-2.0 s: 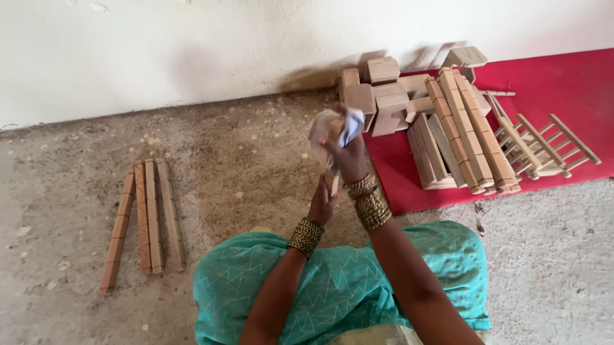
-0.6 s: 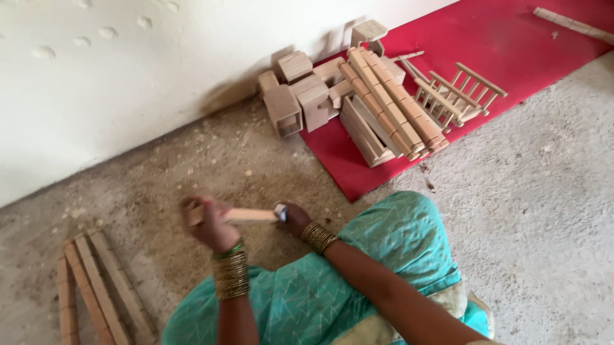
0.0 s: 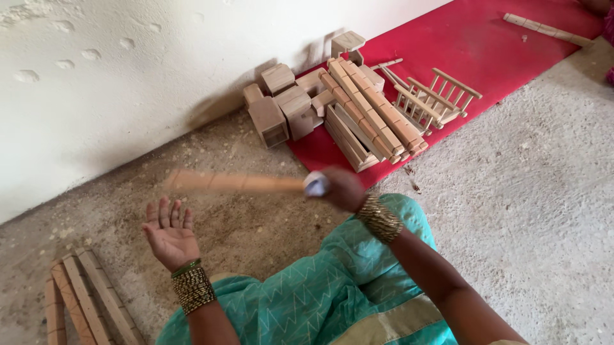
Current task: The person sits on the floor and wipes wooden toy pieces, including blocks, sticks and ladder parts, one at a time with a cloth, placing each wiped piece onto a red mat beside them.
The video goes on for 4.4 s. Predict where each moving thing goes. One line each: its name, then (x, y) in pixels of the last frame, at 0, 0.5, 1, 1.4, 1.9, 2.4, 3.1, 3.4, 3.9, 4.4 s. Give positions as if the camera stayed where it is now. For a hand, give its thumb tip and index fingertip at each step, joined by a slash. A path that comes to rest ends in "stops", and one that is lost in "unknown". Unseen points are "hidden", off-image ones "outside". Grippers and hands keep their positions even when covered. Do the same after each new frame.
white and blue cloth: (316, 184) (379, 133) (376, 137) (388, 128) (324, 157) (328, 170) (358, 174) (312, 190) (336, 170) (330, 164)
grooved tan wooden stick: (248, 183) (356, 104) (355, 105) (360, 99) (327, 123) (330, 136) (344, 129) (343, 161) (335, 150) (330, 139)
left hand: (144, 229)/(152, 207) (172, 215)/(167, 202) (177, 214)/(170, 202) (146, 230)/(128, 230) (122, 332)/(85, 341) (115, 322)/outside (123, 322)/outside (123, 322)/(99, 344) (119, 323)/(99, 344) (116, 318)/(103, 337)
right hand: (310, 199)/(314, 183) (380, 137)/(387, 131) (379, 135)/(380, 129) (388, 124)/(390, 117) (326, 149)/(325, 145) (322, 162)/(340, 157) (348, 153)/(363, 153) (309, 193)/(310, 181) (343, 176)/(353, 158) (337, 172)/(347, 171)

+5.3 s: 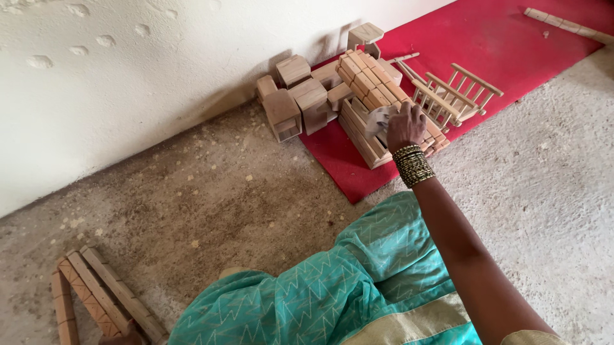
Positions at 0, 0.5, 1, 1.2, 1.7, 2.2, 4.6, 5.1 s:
white and blue cloth: (380, 120) (434, 94) (345, 119) (298, 112) (279, 144) (272, 214) hidden hidden
grooved tan wooden stick: (370, 100) (376, 111) stops
grooved orange wooden stick: (89, 301) (89, 304) (142, 160) (266, 147) (277, 185) (237, 223) hidden hidden
left hand: (116, 313)/(113, 329) (106, 310)/(107, 326) (189, 202)/(203, 218) (284, 203)/(276, 210) (281, 201)/(265, 185) (205, 207)/(191, 200) (130, 283)/(76, 300) (128, 308)/(87, 330)
right hand: (392, 119)/(397, 109) (448, 81)/(455, 76) (332, 120)/(332, 111) (300, 99)/(292, 96) (251, 152)/(259, 142) (256, 228)/(257, 212) (427, 136)/(435, 121) unknown

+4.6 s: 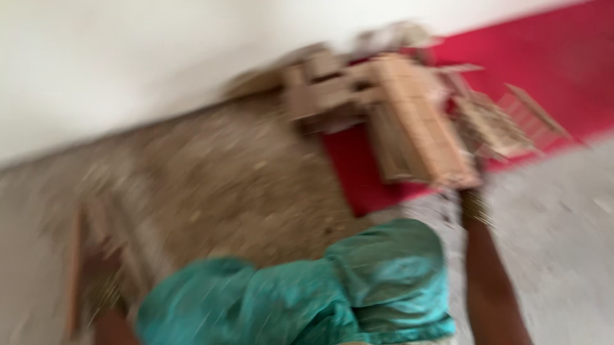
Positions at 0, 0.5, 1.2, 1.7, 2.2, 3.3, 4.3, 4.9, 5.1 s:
white and blue cloth: hidden hidden (336, 132) (284, 109) (263, 171) (288, 208) (501, 160) (536, 172) (487, 171)
grooved pale wooden stick: (110, 250) (110, 250) (149, 133) (278, 155) (248, 168) (222, 214) (465, 123) hidden hidden
grooved grey-brown wooden stick: (120, 247) (120, 247) (120, 247) (120, 247) (120, 247) (120, 247) (120, 247) (120, 247) (117, 229)
left hand: (136, 236)/(89, 239) (131, 257)/(94, 267) (189, 176)/(200, 170) (292, 192)/(278, 178) (216, 186)/(211, 155) (136, 208)/(136, 193) (139, 202)/(129, 205) (143, 234)/(122, 246) (151, 228)/(146, 241)

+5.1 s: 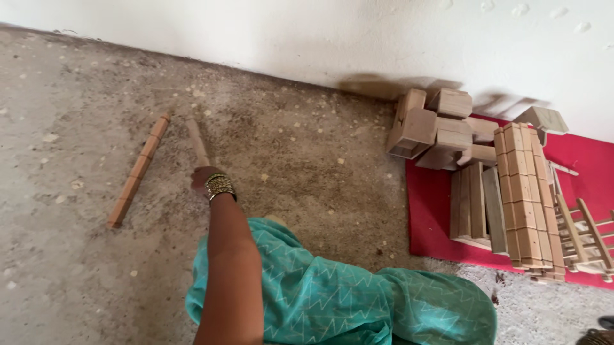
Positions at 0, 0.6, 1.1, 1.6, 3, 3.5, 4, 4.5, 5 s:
white and blue cloth: (552, 275) (415, 200) (365, 191) (330, 212) (436, 213) (454, 231) (448, 223) (441, 215) (356, 162)
grooved grey-brown wooden stick: (201, 153) (355, 182) (365, 199) (312, 191) (462, 183) (454, 190) (450, 196) (445, 199) (441, 215)
grooved orange wooden stick: (139, 171) (139, 171) (139, 171) (139, 171) (139, 171) (145, 160) (145, 117) (248, 145) (355, 186)
left hand: (209, 165)/(198, 174) (357, 203)/(355, 198) (352, 192)/(359, 182) (300, 153)/(292, 145) (176, 136)/(164, 129) (139, 199)/(110, 190) (161, 158)/(150, 155) (280, 158)/(276, 153) (350, 201)/(345, 191)

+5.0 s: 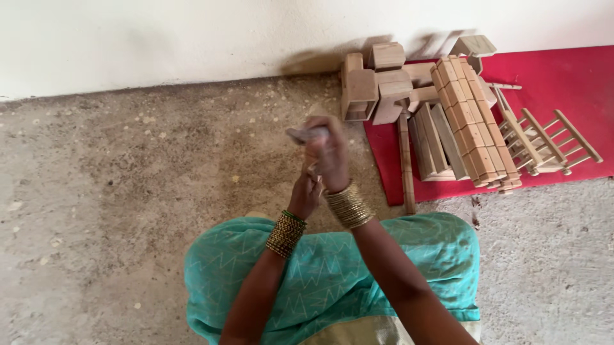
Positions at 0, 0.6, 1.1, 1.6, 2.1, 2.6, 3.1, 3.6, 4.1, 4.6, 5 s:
white and blue cloth: (307, 136) (307, 186) (303, 192) (338, 226) (309, 197) (341, 200) (379, 191) (434, 179) (394, 158) (341, 133) (344, 129)
grooved orange wooden stick: (315, 158) (290, 165) (266, 183) (266, 182) (278, 154) (336, 125) (401, 154) (398, 188) (370, 170) (344, 153) (356, 117)
left hand: (323, 176)/(316, 169) (271, 167)/(264, 137) (238, 167)/(246, 172) (231, 150)/(249, 149) (289, 158)/(295, 165) (337, 140)/(338, 139) (363, 219)/(352, 187) (324, 223)/(330, 203) (337, 226)/(339, 217) (339, 201)/(337, 196) (359, 185)/(358, 175)
right hand: (318, 140)/(313, 133) (291, 186)/(303, 174) (292, 195)/(296, 183) (315, 227)/(309, 214) (314, 208)/(311, 198) (342, 176)/(329, 179) (398, 152)/(387, 155) (459, 154)/(455, 154) (400, 123)/(396, 123) (344, 99)/(351, 94) (343, 93)/(355, 86)

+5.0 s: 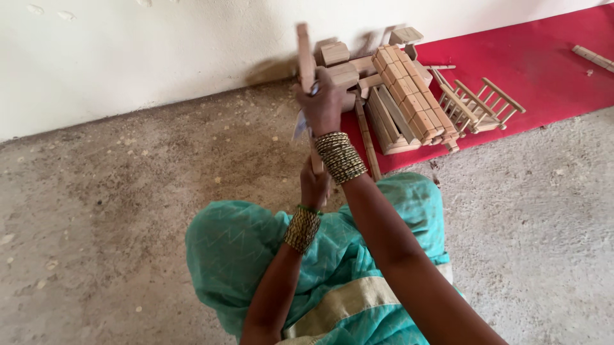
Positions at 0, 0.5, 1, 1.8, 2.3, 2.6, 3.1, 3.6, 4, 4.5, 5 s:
white and blue cloth: (304, 115) (288, 136) (338, 40) (303, 139) (299, 193) (291, 182) (323, 168) (353, 156) (376, 147) (334, 157) (392, 104)
grooved grey-brown wooden stick: (366, 137) (366, 137) (366, 137) (366, 137) (366, 137) (366, 137) (366, 137) (366, 137) (363, 128) (328, 142) (360, 154)
grooved orange wooden stick: (310, 99) (265, 85) (326, 116) (293, 117) (226, 177) (248, 146) (224, 146) (189, 157) stops
left hand: (328, 164)/(326, 156) (279, 148)/(298, 131) (331, 175)/(322, 158) (299, 166)/(287, 148) (200, 163)/(201, 161) (221, 153)/(206, 159) (216, 165)/(208, 164) (224, 163)/(214, 162) (278, 153)/(277, 147) (326, 190)/(317, 180) (349, 210)/(342, 219)
right hand: (297, 84)/(306, 77) (280, 152)/(290, 104) (318, 44)/(328, 30) (295, 143)/(299, 127) (293, 197)/(298, 183) (280, 184)/(287, 188) (250, 173)/(256, 160) (249, 173)/(255, 171) (370, 142)/(381, 137) (324, 152)/(322, 155) (382, 102)/(389, 93)

